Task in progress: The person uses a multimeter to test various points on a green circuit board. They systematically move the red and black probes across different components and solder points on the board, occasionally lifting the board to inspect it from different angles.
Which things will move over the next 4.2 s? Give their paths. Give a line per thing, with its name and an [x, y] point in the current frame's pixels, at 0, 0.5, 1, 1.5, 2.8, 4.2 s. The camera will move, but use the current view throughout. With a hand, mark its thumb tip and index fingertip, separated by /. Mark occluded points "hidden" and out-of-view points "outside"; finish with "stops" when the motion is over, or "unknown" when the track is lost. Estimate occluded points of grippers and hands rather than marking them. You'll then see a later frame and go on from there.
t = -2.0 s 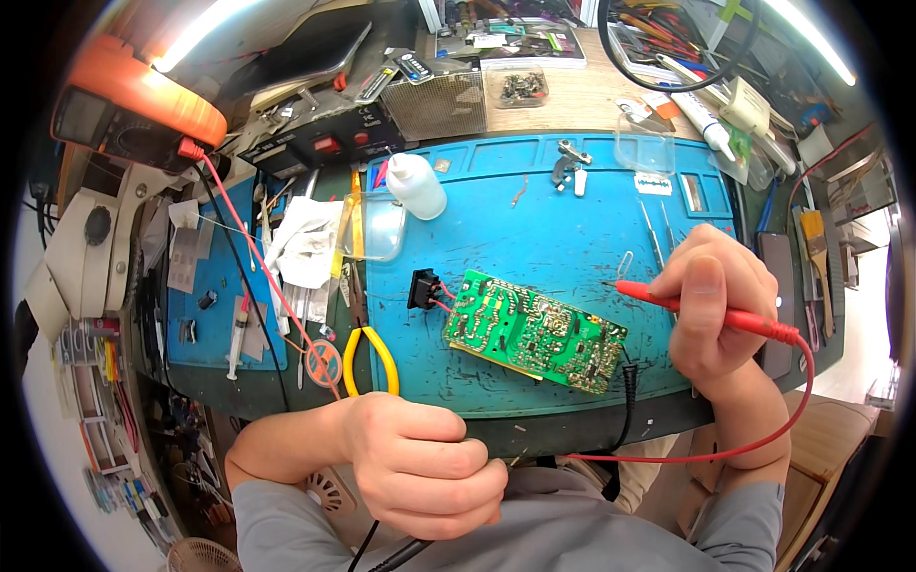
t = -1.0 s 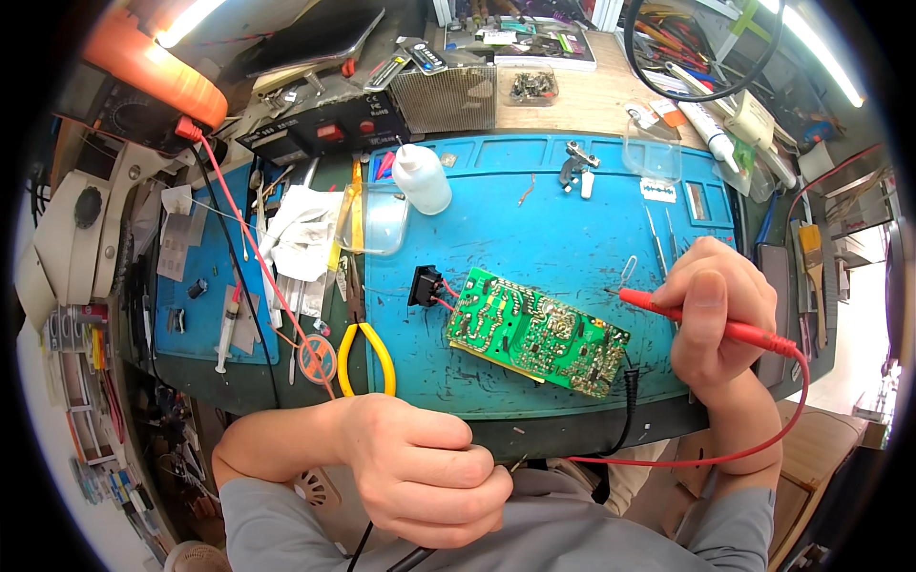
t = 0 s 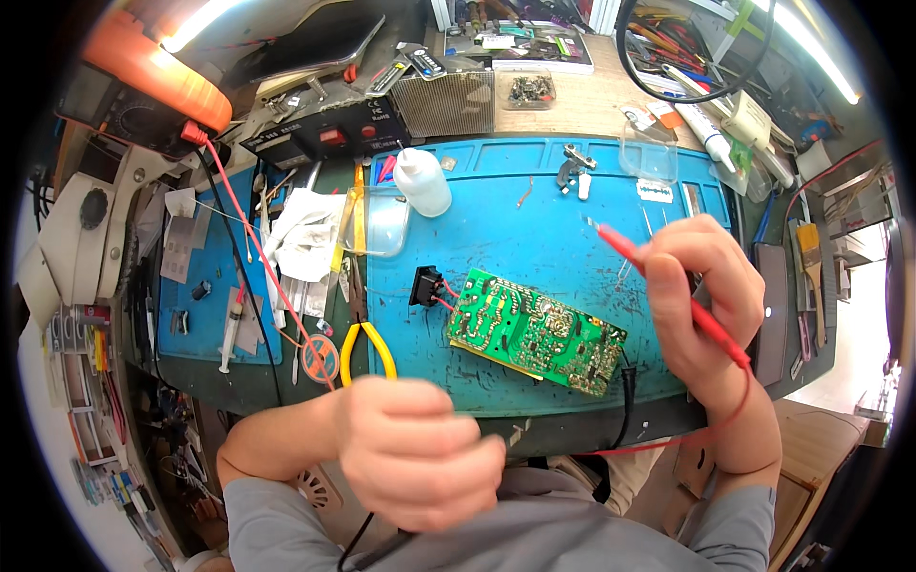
green power supply circuit board: [537, 332] [537, 332] [539, 327] [542, 327] [534, 383] [530, 392]
red multimeter probe: [673, 290] [695, 249] [675, 309] [675, 303] [610, 450] [660, 262]
black multimeter probe: [408, 377] [404, 299] [416, 297] [428, 293] [384, 331] [438, 377]
left hand: [491, 468]/[481, 467] [447, 292]/[459, 249] [443, 322]/[474, 256] [446, 316]/[474, 255] [444, 371]/[453, 297] [458, 423]/[490, 341]
right hand: [653, 249]/[649, 252] [651, 238]/[648, 228] [637, 316]/[636, 293] [634, 317]/[630, 286] [601, 446]/[592, 456] [614, 255]/[607, 236]

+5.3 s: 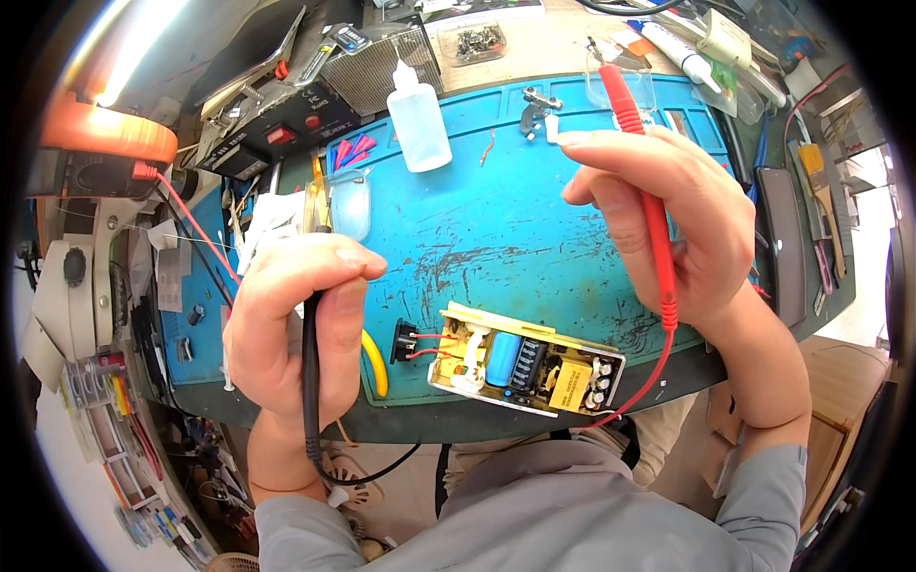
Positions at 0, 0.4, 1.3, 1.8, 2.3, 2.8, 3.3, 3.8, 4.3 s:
green power supply circuit board: [525, 363] [525, 363] [525, 363] [525, 363] [525, 363] [525, 363] [525, 363] [535, 368] [538, 318]
red multimeter probe: [647, 186] [643, 190] [635, 196] [629, 196] [692, 188] [731, 201] [764, 225] [668, 401] [685, 328]
black multimeter probe: [311, 350] [314, 352] [329, 339] [336, 345] [340, 344] [350, 348] [408, 349] [438, 354] [421, 316]
left hand: [352, 274]/[346, 256] [355, 279]/[349, 259] [371, 275]/[364, 258] [380, 277]/[373, 262] [377, 277]/[375, 263] [403, 294]/[395, 271] [437, 403]/[461, 316] [435, 395]/[468, 315] [445, 315]/[433, 260]
right hand: [600, 171]/[569, 136] [598, 170]/[570, 146] [595, 180]/[562, 150] [590, 178]/[562, 147] [639, 156]/[607, 80] [651, 151]/[717, 94] [673, 281]/[698, 172] [589, 423]/[620, 389] [625, 368]/[637, 310]

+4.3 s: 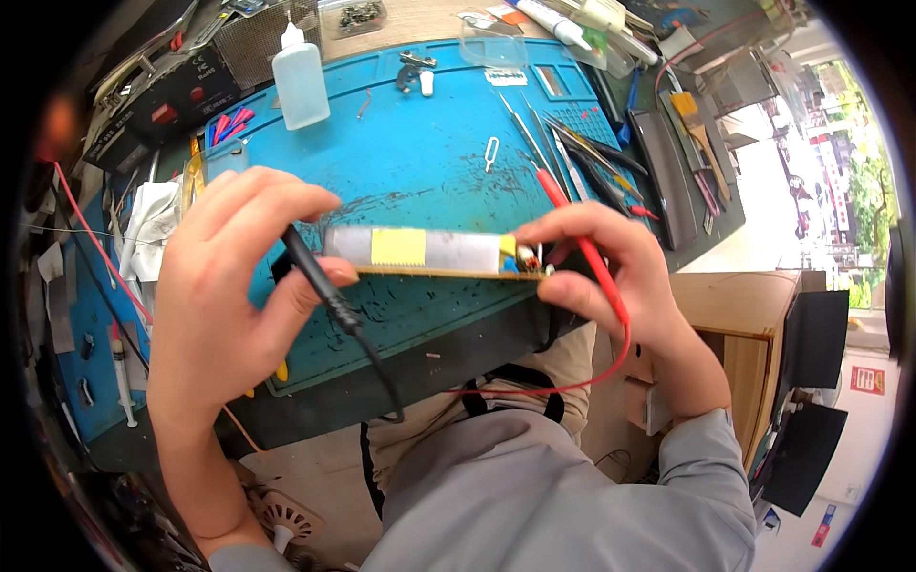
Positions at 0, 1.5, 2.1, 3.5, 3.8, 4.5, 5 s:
red multimeter probe: [584, 243] [599, 333] [587, 348] [590, 366] [584, 364] stops
black multimeter probe: [312, 272] [382, 379] [415, 410] [447, 410] stops
left hand: [336, 267]/[318, 209] [412, 333]/[446, 315] [447, 354]/[457, 329] [457, 361]/[469, 338] stops
right hand: [533, 294]/[531, 237] [562, 304]/[563, 286] [547, 342]/[555, 305] [537, 339]/[538, 330] [532, 336]/[533, 329] [539, 336]/[534, 330] [532, 330]/[530, 327]

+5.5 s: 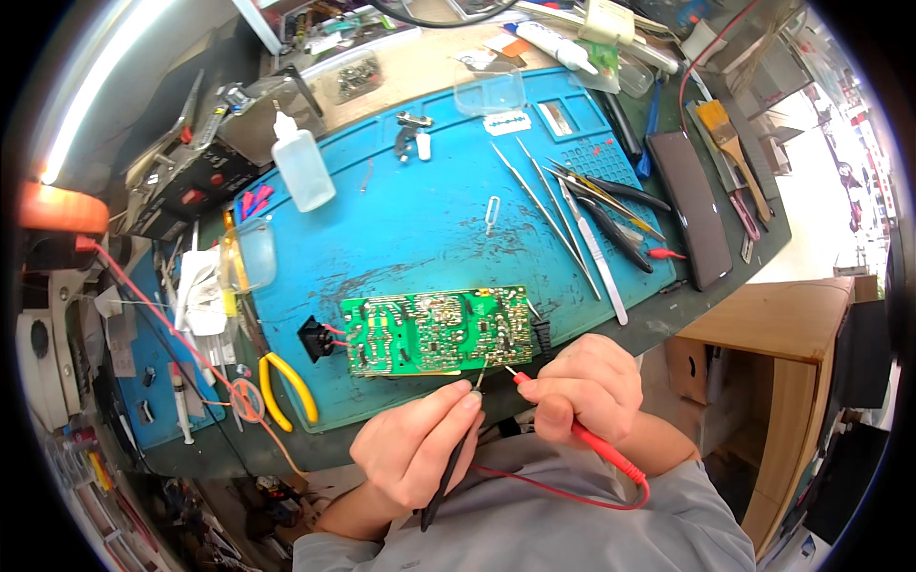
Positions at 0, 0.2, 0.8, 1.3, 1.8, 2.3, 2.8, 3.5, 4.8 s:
red multimeter probe: [575, 426] [575, 423] [581, 402] [577, 413] [570, 410] [575, 403] [575, 402] [574, 407] [566, 418]
black multimeter probe: [454, 458] [455, 448] [463, 436] [454, 446] [451, 444] [462, 440] [463, 442] [460, 441] [446, 451]
right hand: [529, 382]/[531, 385] [534, 376]/[532, 382] [542, 357]/[546, 373] [531, 368]/[535, 379] [525, 363]/[531, 378] [534, 361]/[540, 372] [534, 359]/[541, 371] [531, 363]/[541, 376] [517, 367]/[533, 384]

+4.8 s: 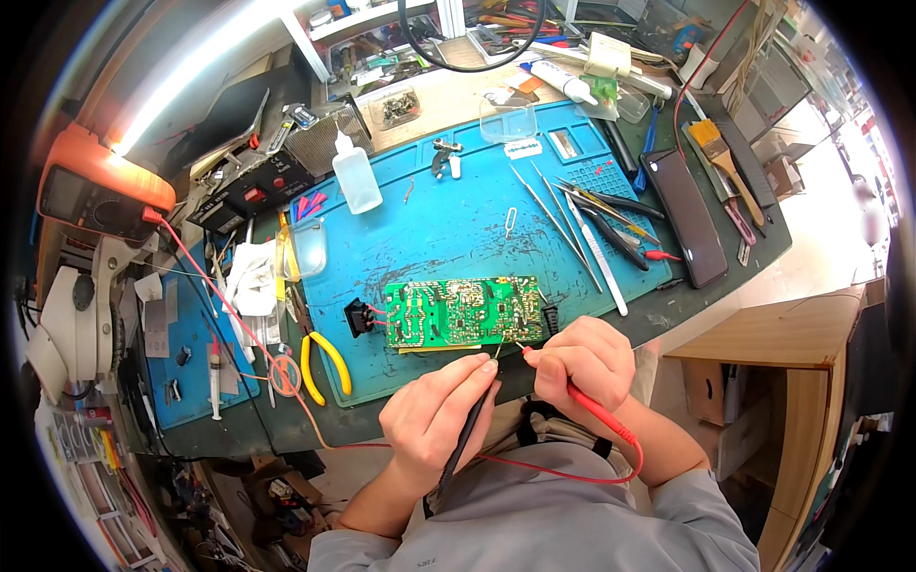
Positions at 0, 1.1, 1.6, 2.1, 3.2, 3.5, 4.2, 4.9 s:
red multimeter probe: [575, 393] [597, 393] [592, 393] [594, 394] [600, 385] [594, 386] [597, 382] [588, 392]
black multimeter probe: [467, 426] [483, 426] [483, 425] [489, 425] [497, 414] [492, 418] [495, 418] [482, 421]
left hand: [484, 382]/[489, 367] [499, 387]/[503, 367] [499, 387]/[503, 367] [506, 385]/[509, 365] [509, 377]/[514, 357] [508, 379]/[511, 360] [511, 378]/[514, 357] [501, 379]/[503, 361]
right hand: [532, 347]/[546, 362] [558, 350]/[560, 362] [553, 350]/[557, 364] [554, 348]/[558, 361] [563, 339]/[562, 352] [559, 343]/[559, 354] [563, 339]/[565, 355] [549, 345]/[557, 360]

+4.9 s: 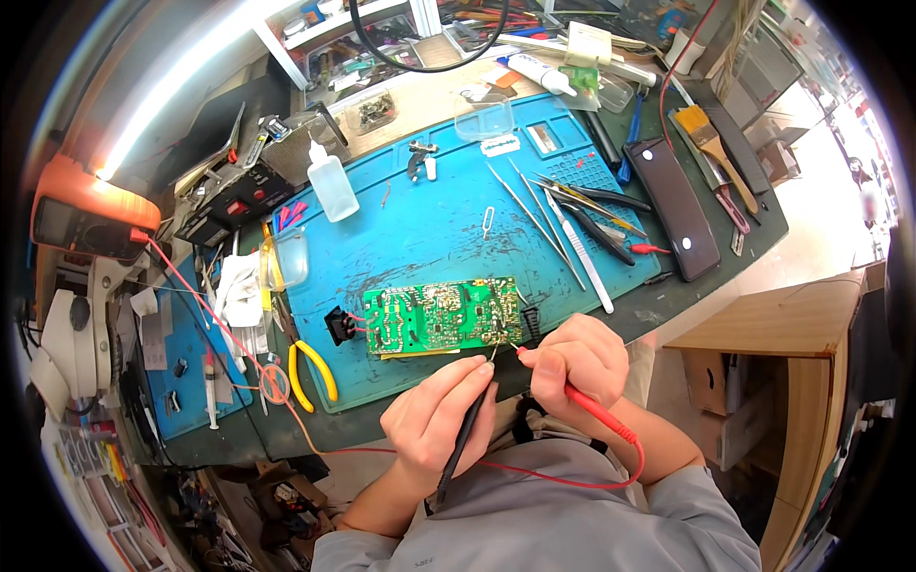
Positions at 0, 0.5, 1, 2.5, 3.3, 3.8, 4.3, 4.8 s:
red multimeter probe: [572, 393] [576, 393] [574, 394] hidden [586, 379] [585, 377] [586, 383] [580, 396]
black multimeter probe: [467, 425] [466, 428] [466, 428] [484, 418] [486, 417] [486, 416] [484, 419] [454, 435]
left hand: [486, 381]/[484, 364] [481, 383]/[483, 370] [486, 386]/[486, 369] [501, 378]/[501, 361] [503, 377]/[498, 358] [504, 378]/[499, 357] [498, 375]/[498, 357] [475, 391]/[469, 375]

